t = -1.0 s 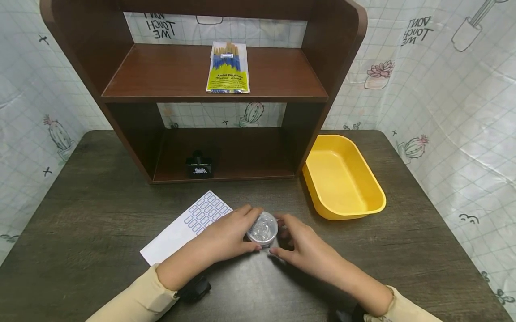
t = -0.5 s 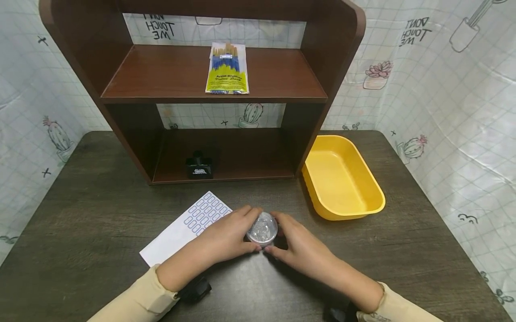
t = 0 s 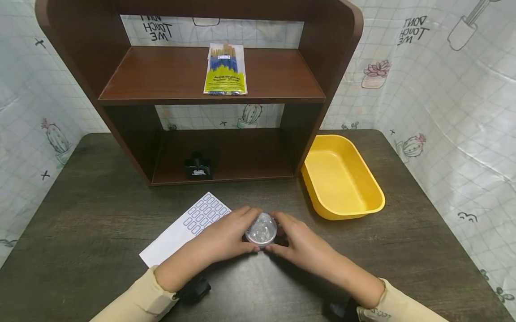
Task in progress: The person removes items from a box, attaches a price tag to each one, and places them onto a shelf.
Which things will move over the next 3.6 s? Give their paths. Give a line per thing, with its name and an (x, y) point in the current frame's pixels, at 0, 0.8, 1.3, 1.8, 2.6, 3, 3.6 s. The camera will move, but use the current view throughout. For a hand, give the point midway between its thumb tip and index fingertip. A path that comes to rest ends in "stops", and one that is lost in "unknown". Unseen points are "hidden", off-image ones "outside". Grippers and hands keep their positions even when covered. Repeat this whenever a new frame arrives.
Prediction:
small round clear plastic container: (261, 231) (259, 231) (259, 231) (259, 231) (263, 184) (257, 169) (253, 161)
left hand: (270, 230) (261, 219) (197, 179) (128, 143) (142, 144) stops
right hand: (275, 230) (270, 229) (270, 229) (270, 229) (274, 185) (268, 170) (264, 161)

